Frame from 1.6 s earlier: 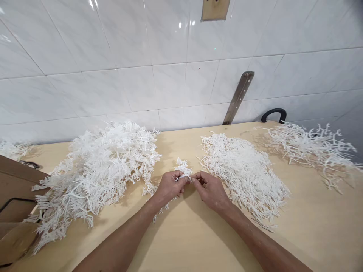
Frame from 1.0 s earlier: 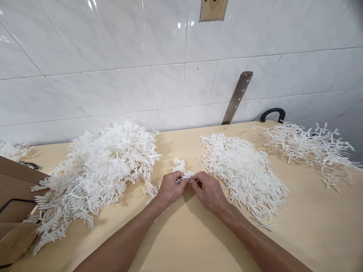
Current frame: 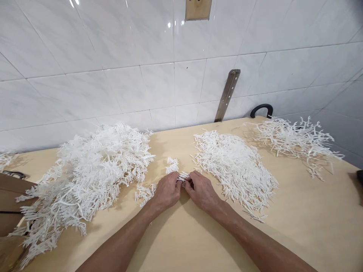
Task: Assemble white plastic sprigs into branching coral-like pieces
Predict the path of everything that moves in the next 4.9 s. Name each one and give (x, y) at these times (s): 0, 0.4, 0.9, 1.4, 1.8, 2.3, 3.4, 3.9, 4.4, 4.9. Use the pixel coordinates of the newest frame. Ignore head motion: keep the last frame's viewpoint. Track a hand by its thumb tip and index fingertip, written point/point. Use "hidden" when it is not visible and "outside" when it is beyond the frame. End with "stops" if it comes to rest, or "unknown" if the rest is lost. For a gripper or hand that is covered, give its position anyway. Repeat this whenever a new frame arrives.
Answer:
small white plastic sprig: hidden hidden (210, 165) (189, 180) (189, 180) (184, 181) (182, 177) hidden hidden hidden
small white plastic sprig: hidden hidden hidden hidden hidden hidden hidden hidden (210, 165) (186, 180)
left hand: (178, 182)/(177, 186) (178, 182)/(180, 186) (182, 179)/(176, 185) (183, 180)/(175, 185) (182, 181)/(177, 186) (179, 182)/(177, 185) (180, 178)/(175, 184) (179, 175)/(176, 182) (177, 176)/(178, 179) (182, 181)/(185, 173)
right hand: (188, 181)/(189, 186) (188, 183)/(190, 188) (209, 165)/(207, 164) (189, 181)/(189, 186) (188, 181)/(190, 187) (186, 184)/(189, 186) (185, 179)/(185, 183) (185, 179)/(186, 184) (205, 165)/(206, 163) (188, 179)/(187, 176)

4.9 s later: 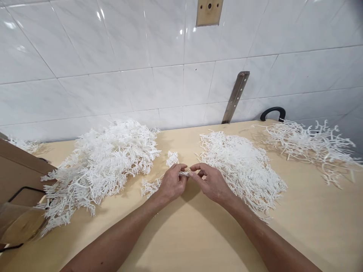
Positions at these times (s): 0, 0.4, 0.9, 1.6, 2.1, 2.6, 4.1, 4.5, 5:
white branching coral-like piece: (165, 184) (168, 187) (169, 189) (170, 190) (169, 190) (169, 191) (173, 198) stops
small white plastic sprig: (189, 174) (192, 170) (195, 168) (195, 167) (195, 166) hidden hidden hidden hidden
left hand: (185, 175)/(189, 168) (191, 181)/(194, 169) (186, 172)/(186, 167) (189, 178)/(185, 177) (188, 173)/(185, 174) (187, 169)/(182, 172) (193, 170)/(192, 174) (189, 167)/(184, 172) (190, 167)/(184, 174)
right hand: (192, 172)/(191, 171) (193, 172)/(193, 169) (194, 169)/(196, 169) (194, 169)/(195, 169) (195, 168)/(197, 168) (187, 175)/(188, 177) (193, 175)/(195, 179) (189, 173)/(190, 174) (189, 171)/(188, 171)

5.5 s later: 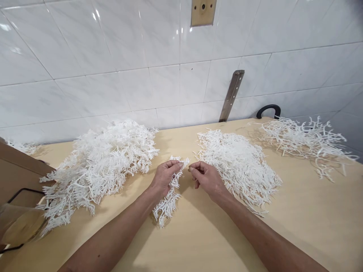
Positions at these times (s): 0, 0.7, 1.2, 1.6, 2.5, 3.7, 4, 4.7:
left hand: (186, 164)/(182, 167) (188, 165)/(181, 175) (190, 167)/(183, 175) stops
right hand: (190, 167)/(191, 170) (194, 166)/(192, 167) (194, 167)/(192, 165) (197, 165)/(193, 164) (194, 168)/(191, 167) (192, 166)/(192, 172) stops

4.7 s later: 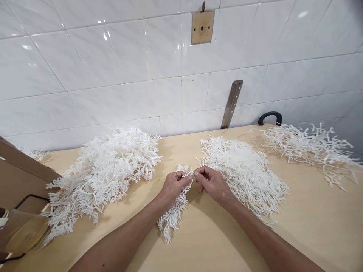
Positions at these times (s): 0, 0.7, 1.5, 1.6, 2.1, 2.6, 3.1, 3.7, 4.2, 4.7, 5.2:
small white plastic sprig: hidden hidden hidden hidden hidden hidden hidden hidden (218, 165) (198, 174) (192, 175)
right hand: (195, 173)/(195, 177) (196, 173)/(197, 179) (204, 171)/(204, 174) (206, 168)/(207, 171) (198, 173)/(196, 173) (197, 177)/(193, 178) (199, 177)/(197, 177) (208, 172)/(208, 174) (219, 165)/(214, 164) (199, 174)/(196, 173) (195, 177)/(193, 177)

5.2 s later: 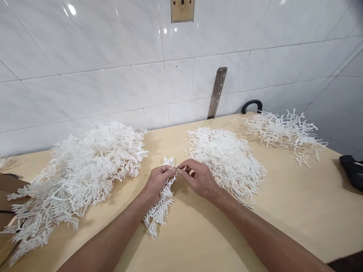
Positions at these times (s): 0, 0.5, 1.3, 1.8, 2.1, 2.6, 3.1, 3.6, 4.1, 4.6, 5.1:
small white plastic sprig: hidden hidden hidden hidden hidden hidden (212, 152) (177, 171) (177, 172) (177, 173) (179, 174)
right hand: (181, 170)/(179, 170) (182, 169)/(180, 170) (181, 172)/(180, 174) (181, 171)/(181, 174) (184, 170)/(181, 172) (185, 169)/(184, 172) (206, 150)/(209, 151) (181, 172)/(176, 172) (182, 171)/(178, 174) (183, 173)/(180, 175) (185, 176)/(184, 179)

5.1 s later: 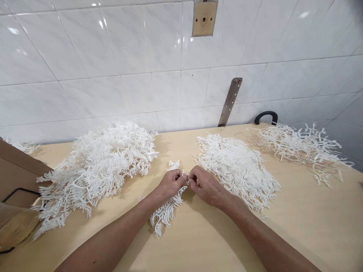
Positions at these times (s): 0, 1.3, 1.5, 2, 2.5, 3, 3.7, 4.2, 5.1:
left hand: (192, 176)/(181, 182) (184, 174)/(180, 180) (185, 169)/(180, 178) (186, 169)/(182, 176) (187, 171)/(183, 178) (186, 173)/(181, 180) (186, 174)/(181, 180) (183, 167)/(181, 175) (186, 170)/(182, 176)
right hand: (194, 179)/(193, 182) (195, 178)/(195, 180) (207, 167)/(207, 169) (187, 176)/(183, 173) (186, 174)/(189, 183) (185, 177)/(188, 182) (185, 178)/(187, 182) (198, 171)/(199, 172) (187, 177)/(187, 177)

